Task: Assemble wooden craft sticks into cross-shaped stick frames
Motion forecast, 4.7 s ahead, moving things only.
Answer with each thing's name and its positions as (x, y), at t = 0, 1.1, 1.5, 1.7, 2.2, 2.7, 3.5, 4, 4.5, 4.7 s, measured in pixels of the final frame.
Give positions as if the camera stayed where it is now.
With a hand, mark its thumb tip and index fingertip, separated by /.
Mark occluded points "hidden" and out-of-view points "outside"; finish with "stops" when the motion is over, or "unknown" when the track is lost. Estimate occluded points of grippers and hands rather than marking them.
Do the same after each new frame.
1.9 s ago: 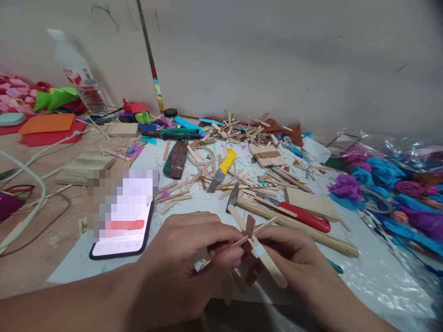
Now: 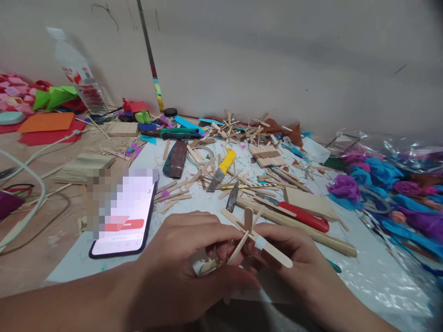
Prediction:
three-stick star frame: (248, 233) (249, 233) (266, 212) (264, 203) (246, 237) (243, 240) (244, 227) (244, 227) (238, 227) (244, 226)
pair of crossed craft sticks: hidden hidden (224, 262) (224, 262) (224, 262) (224, 262) (203, 210) (185, 219) (204, 218) (198, 216)
two-stick cross frame: hidden hidden (226, 281) (226, 281) (226, 281) (226, 281) (235, 270) stops
left hand: (257, 280)/(255, 254) (258, 282)/(257, 252) (235, 228)/(238, 230) (229, 246)/(220, 255) (232, 239)/(228, 254) (240, 247)/(232, 258) (221, 202)/(209, 230) (205, 202)/(192, 233) (220, 210)/(217, 225) (214, 216)/(206, 222)
right hand: (241, 250)/(230, 253) (241, 256)/(233, 253) (263, 221)/(249, 225) (266, 205)/(261, 209) (260, 241)/(252, 245) (247, 240)/(245, 268) (248, 271)/(257, 286) (264, 217)/(255, 213) (246, 233)/(237, 234) (253, 231)/(241, 231)

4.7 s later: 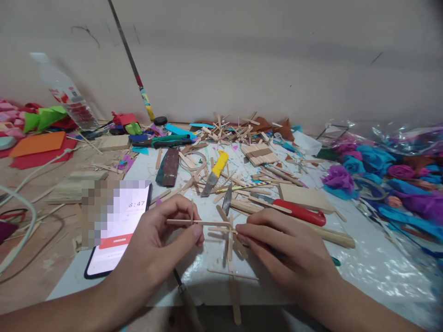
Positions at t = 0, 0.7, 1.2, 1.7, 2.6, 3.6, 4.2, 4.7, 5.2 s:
three-stick star frame: (230, 231) (217, 238) (216, 238) (215, 234) (223, 232) (222, 238) (222, 242) (225, 241) (229, 243)
pair of crossed craft sticks: (195, 222) (202, 237) (199, 236) (190, 233) (190, 235) (204, 253) (205, 255) (199, 247) (197, 254)
left hand: (205, 223)/(197, 230) (210, 245)/(196, 243) (211, 243)/(197, 239) (205, 238)/(193, 238) (208, 233)/(193, 238) (208, 244)/(198, 250) (208, 248)/(201, 256) (213, 240)/(207, 244) (216, 246)/(213, 256)
right hand: (245, 233)/(234, 235) (250, 249)/(234, 253) (248, 249)/(228, 249) (250, 254)/(246, 285) (255, 250)/(234, 258) (248, 251)/(234, 259) (243, 249)/(232, 255) (246, 253)/(235, 260) (243, 250)/(239, 258)

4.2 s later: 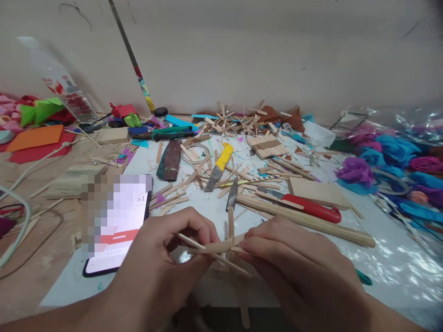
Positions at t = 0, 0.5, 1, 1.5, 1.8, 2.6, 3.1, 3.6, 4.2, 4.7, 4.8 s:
three-stick star frame: (231, 245) (232, 243) (234, 246) (235, 254) (235, 249) (238, 246) (239, 246) (239, 255) (241, 258) (245, 260) (246, 263)
pair of crossed craft sticks: (210, 251) (206, 243) (207, 250) (209, 261) (208, 248) (210, 260) (211, 248) (206, 258) (205, 264) (208, 264) (208, 268)
left hand: (213, 248)/(206, 257) (219, 239)/(213, 243) (222, 246)/(220, 257) (214, 250)/(221, 264) (213, 235)/(218, 246) (213, 254)/(238, 255) (218, 247)/(233, 256) (208, 249)/(226, 267) (221, 255)/(242, 267) (226, 258)/(250, 274) (230, 265)/(252, 276)
right hand: (253, 250)/(240, 256) (256, 253)/(244, 261) (253, 251)/(249, 259) (244, 259)/(238, 255) (246, 250)/(238, 260) (248, 258)/(241, 255) (250, 255)/(243, 253) (244, 257)/(244, 265) (241, 272)/(251, 270) (249, 269)/(250, 262) (248, 272)/(250, 265)

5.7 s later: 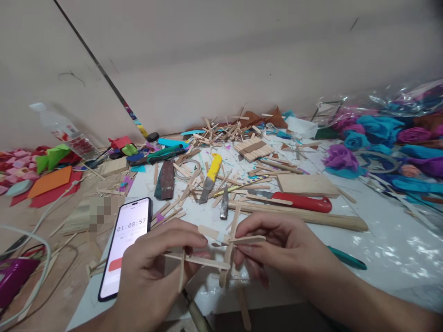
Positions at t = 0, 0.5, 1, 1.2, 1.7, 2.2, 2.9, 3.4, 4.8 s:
three-stick star frame: (230, 243) (231, 243) (225, 237) (224, 238) (225, 241) (230, 255) (228, 256) (225, 255) (230, 241)
pair of crossed craft sticks: (186, 258) (182, 258) (198, 259) (204, 260) (173, 236) (200, 280) (197, 272) (196, 264) (191, 228)
left hand: (203, 251)/(210, 250) (198, 251)/(206, 257) (224, 264)/(225, 252) (218, 260)/(231, 254) (198, 236)/(201, 232) (222, 274)/(235, 282) (213, 263)/(228, 268) (214, 256)/(223, 259) (195, 237)/(206, 238)
right hand: (233, 244)/(237, 246) (232, 236)/(234, 244) (227, 240)/(233, 244) (223, 244)/(232, 247) (228, 238)/(235, 252) (230, 241)/(235, 259) (230, 246)/(233, 258) (229, 247)/(229, 252) (224, 236)/(234, 240)

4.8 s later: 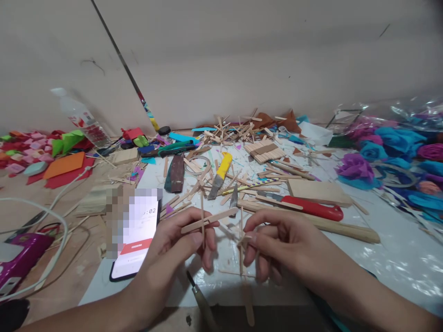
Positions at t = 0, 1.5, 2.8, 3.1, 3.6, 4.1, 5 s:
three-stick star frame: (241, 238) (240, 229) (240, 229) (240, 229) (237, 229) (232, 236) (237, 245)
pair of crossed craft sticks: (204, 221) (199, 209) (215, 220) (209, 223) (204, 238) (206, 245) (213, 284)
notched craft stick: hidden hidden hidden (257, 207) (282, 218) (281, 234) (273, 238)
wooden-handled hammer: (305, 219) (305, 219) (293, 208) (298, 211) stops
left hand: (208, 231)/(219, 233) (203, 221)/(206, 234) (209, 231)/(215, 237) (225, 236)/(211, 247) (215, 231)/(216, 246) (226, 242)/(230, 254) (221, 252)/(235, 259)
right hand: (235, 233)/(243, 238) (278, 199)/(278, 206) (272, 216)/(267, 221) (270, 215)/(269, 219) (250, 229)/(252, 234) (242, 239)/(251, 260) (238, 252)/(242, 254)

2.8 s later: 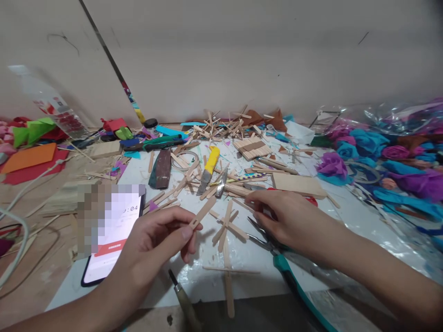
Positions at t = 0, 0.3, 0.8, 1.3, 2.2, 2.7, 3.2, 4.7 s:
three-stick star frame: (226, 224) (226, 224) (222, 225) (217, 232) (222, 241) (228, 257) (225, 248) (218, 242)
pair of crossed craft sticks: (200, 216) (194, 219) (188, 234) (190, 242) (196, 282) (199, 298) (189, 253) (191, 209)
notched craft stick: hidden (243, 202) (266, 213) (264, 228) (256, 232) (252, 219) (255, 214) (275, 203)
left hand: (194, 228)/(199, 234) (210, 232)/(196, 244) (200, 228)/(201, 243) (211, 238)/(214, 250) (206, 249)/(220, 255) (213, 257)/(220, 270) (217, 248)/(216, 266) (183, 222)/(188, 232)
right hand: (258, 211)/(253, 216) (255, 210)/(254, 214) (235, 225)/(237, 230) (227, 235)/(234, 255) (222, 248)/(226, 250) (218, 246)/(229, 244) (224, 236)/(245, 244) (277, 180)/(248, 205)

